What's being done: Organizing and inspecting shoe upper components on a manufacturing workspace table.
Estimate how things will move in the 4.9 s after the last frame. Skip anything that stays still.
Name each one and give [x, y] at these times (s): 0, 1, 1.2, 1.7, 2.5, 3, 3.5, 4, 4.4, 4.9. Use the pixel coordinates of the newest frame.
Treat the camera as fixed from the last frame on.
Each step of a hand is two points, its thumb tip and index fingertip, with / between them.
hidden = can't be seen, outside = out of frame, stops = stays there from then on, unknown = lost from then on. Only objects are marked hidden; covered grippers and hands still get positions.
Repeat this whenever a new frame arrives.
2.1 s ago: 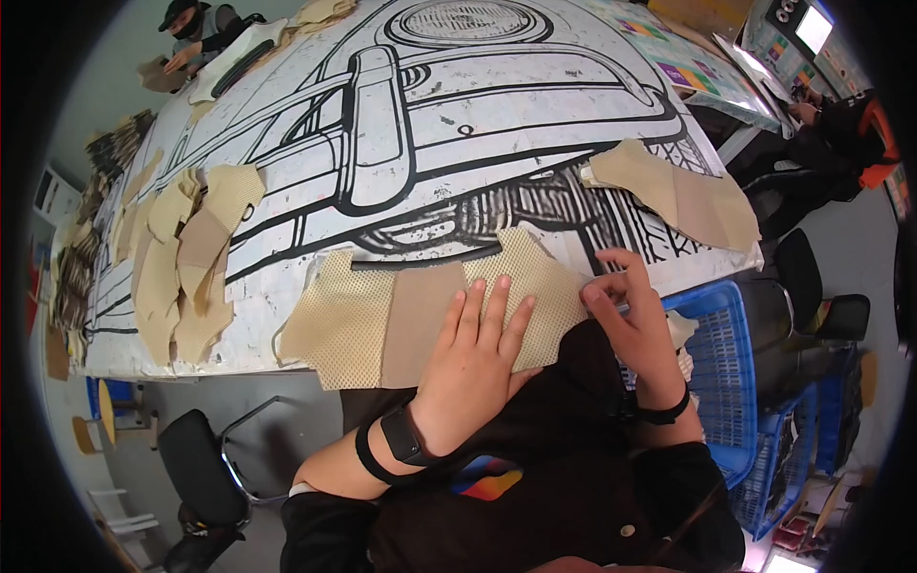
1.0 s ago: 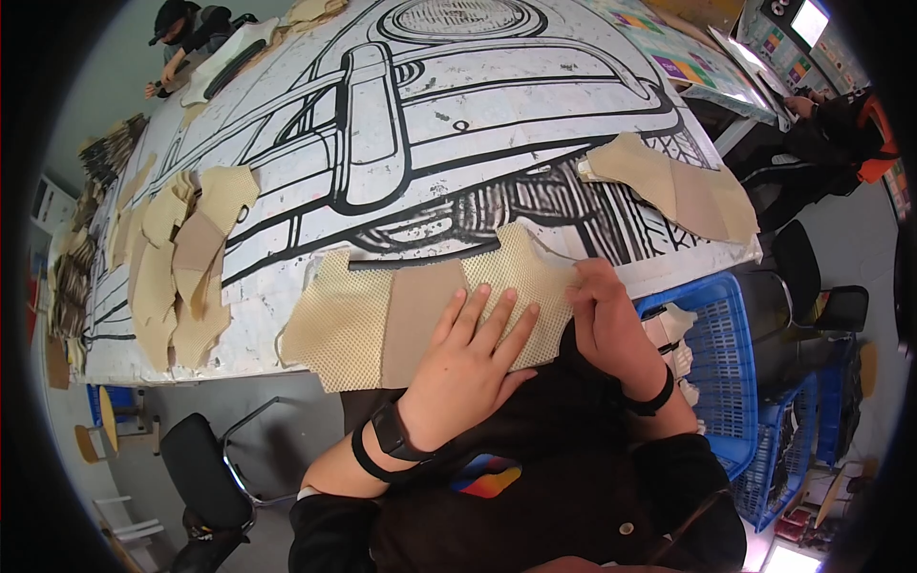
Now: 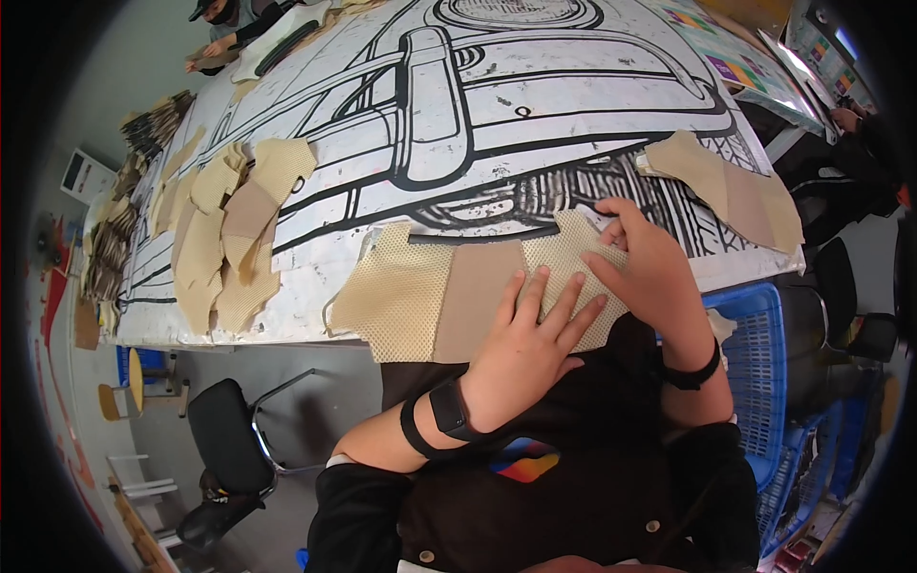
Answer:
beige mesh shoe upper stack with black collar: [480, 297] [485, 302] [484, 296] [486, 293] [485, 295] [486, 293] [500, 336] [551, 384] [550, 402] [553, 350]
left hand: [578, 358]/[605, 297] [578, 364]/[610, 305] [576, 356]/[604, 302] [550, 405]/[560, 338] [428, 317]/[424, 254] [406, 276]/[383, 198] [400, 377]/[390, 337] [406, 424]/[416, 405] [406, 444]/[391, 427] [441, 341]/[436, 321]
right hand: [595, 255]/[607, 207] [603, 244]/[604, 222] [605, 239]/[599, 211] [563, 294]/[566, 234] [549, 288]/[565, 220] [572, 273]/[593, 189] [636, 305]/[642, 284] [660, 386]/[678, 324] [661, 411]/[660, 373] [639, 345]/[659, 288]

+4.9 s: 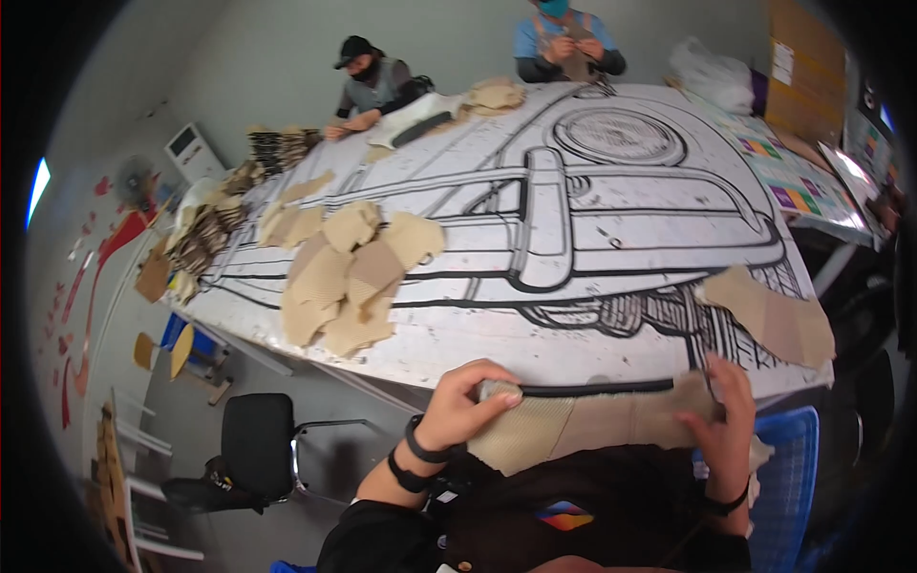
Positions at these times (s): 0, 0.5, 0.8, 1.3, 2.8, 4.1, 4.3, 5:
beige mesh shoe upper stack with black collar: [599, 420] [568, 373] [574, 377] [586, 389] [769, 304] [766, 307] [767, 303] [776, 306]
left hand: [516, 400]/[516, 384] [482, 340]/[482, 302] [471, 362]/[465, 302] [465, 393]/[438, 319] [418, 348]/[423, 312] [412, 350]/[419, 316] [411, 350]/[417, 315] [442, 349]/[443, 315]
right hand: [666, 425]/[688, 381] [602, 407]/[596, 382] [596, 406]/[584, 384] [589, 425]/[570, 412] [777, 340]/[773, 309] [744, 342]/[766, 309] [749, 341]/[764, 301] [640, 362]/[641, 341]

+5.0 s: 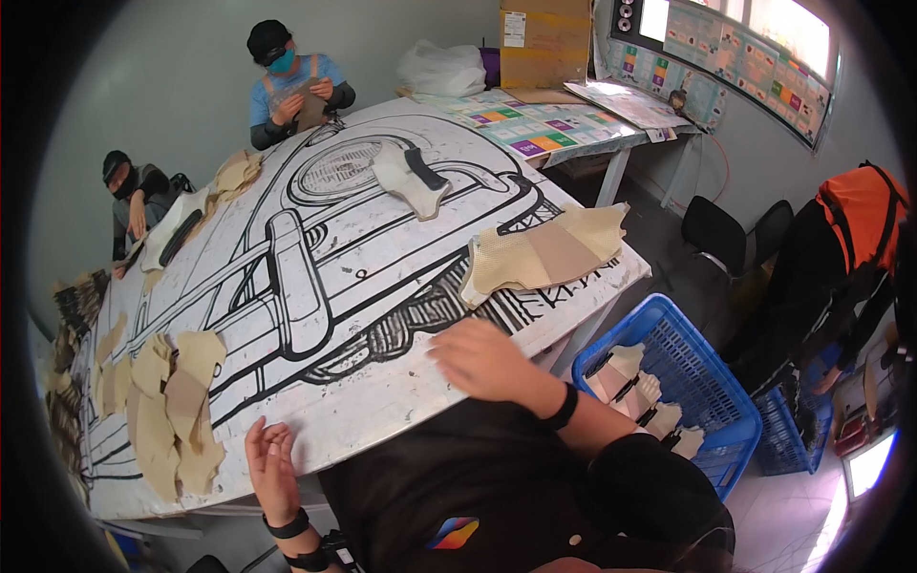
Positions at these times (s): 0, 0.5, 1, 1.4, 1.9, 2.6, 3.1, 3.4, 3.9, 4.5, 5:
white shoe lining stack with black collar: [408, 178] [408, 178] [408, 178] [408, 178] [403, 170] [403, 170] [404, 167] [402, 167] [401, 167] [305, 309] [374, 406]
left hand: [273, 445]/[258, 414] [336, 437]/[322, 410] [348, 432]/[335, 404] stops
right hand: [443, 368]/[432, 351] [417, 391]/[402, 360] [426, 386]/[411, 355] [416, 303]/[433, 280] [416, 203]/[418, 207] [425, 195]/[428, 198] [429, 192]/[432, 194] [423, 192]/[425, 194] [422, 189]/[424, 192] [365, 349]/[364, 346] [478, 366]/[474, 360]

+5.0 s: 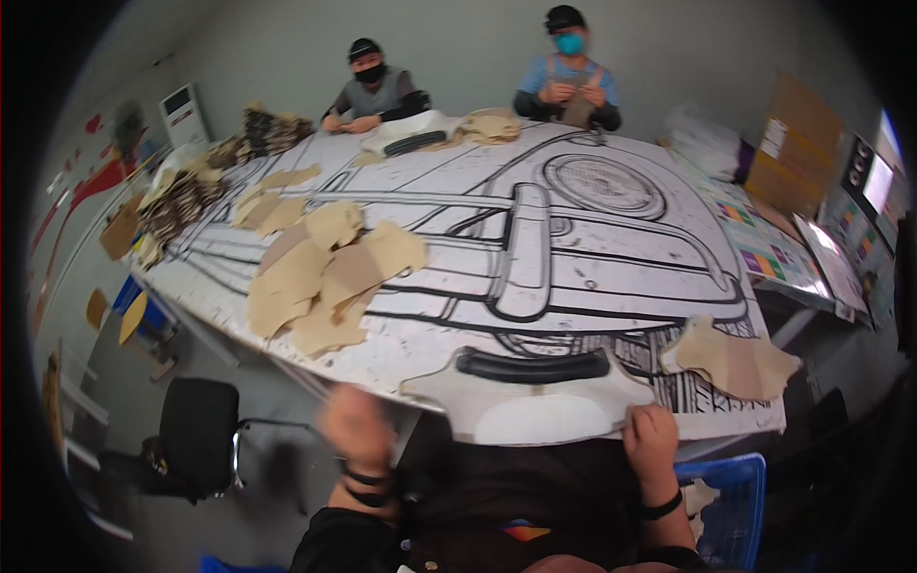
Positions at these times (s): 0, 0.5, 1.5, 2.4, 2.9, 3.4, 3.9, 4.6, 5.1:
white shoe lining stack with black collar: [533, 398] [523, 390] [518, 386] [541, 383] stops
left hand: [357, 398]/[370, 412] [420, 355]/[387, 312] [168, 260]/[170, 248] [219, 289]/[224, 278] [465, 416]/[455, 324] [513, 437]/[474, 338] [473, 419]/[461, 331] [458, 411]/[449, 336] [474, 436]/[442, 361]
right hand: [631, 419]/[634, 412] [612, 421]/[615, 413] [610, 413]/[610, 404] [683, 420]/[686, 426] [529, 462]/[537, 433] [538, 435]/[545, 424] [544, 421]/[553, 410] [518, 435]/[525, 428] [524, 440]/[528, 431]

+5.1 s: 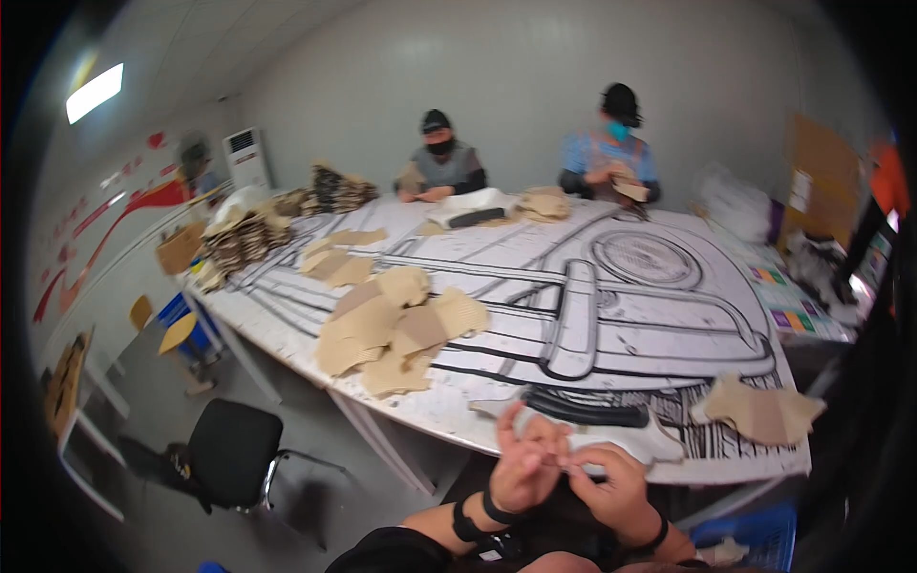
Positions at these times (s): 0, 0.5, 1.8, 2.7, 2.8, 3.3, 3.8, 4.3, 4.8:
left hand: [535, 460]/[516, 395] [544, 460]/[526, 391] [562, 484]/[511, 409] [547, 460]/[518, 384] [542, 459]/[515, 383] [466, 408]/[480, 385] [532, 470]/[490, 386] [555, 467]/[522, 386] [571, 483]/[556, 417]
right hand: [574, 470]/[579, 462] [571, 490]/[580, 476] [584, 488]/[579, 482] [592, 500]/[607, 489] [591, 500]/[606, 489] [587, 499]/[587, 489] [656, 512]/[654, 502] [726, 481]/[741, 458] [601, 500]/[601, 483]

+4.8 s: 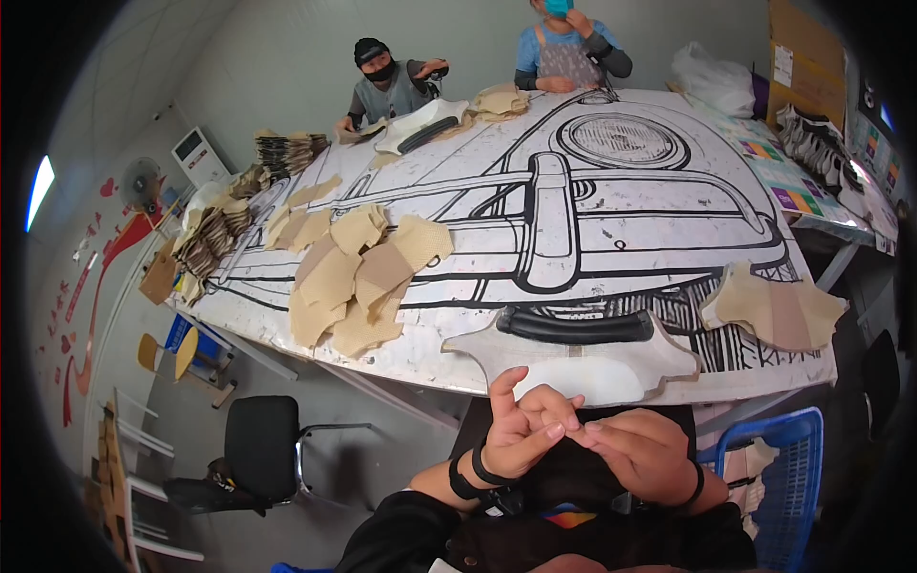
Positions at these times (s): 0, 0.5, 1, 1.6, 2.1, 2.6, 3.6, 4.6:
left hand: [554, 430]/[514, 360] [554, 439]/[533, 382] [444, 374]/[485, 355] [521, 407]/[453, 335] [489, 390]/[467, 329] [513, 410]/[473, 349] [448, 387]/[457, 353] [521, 448]/[478, 379]

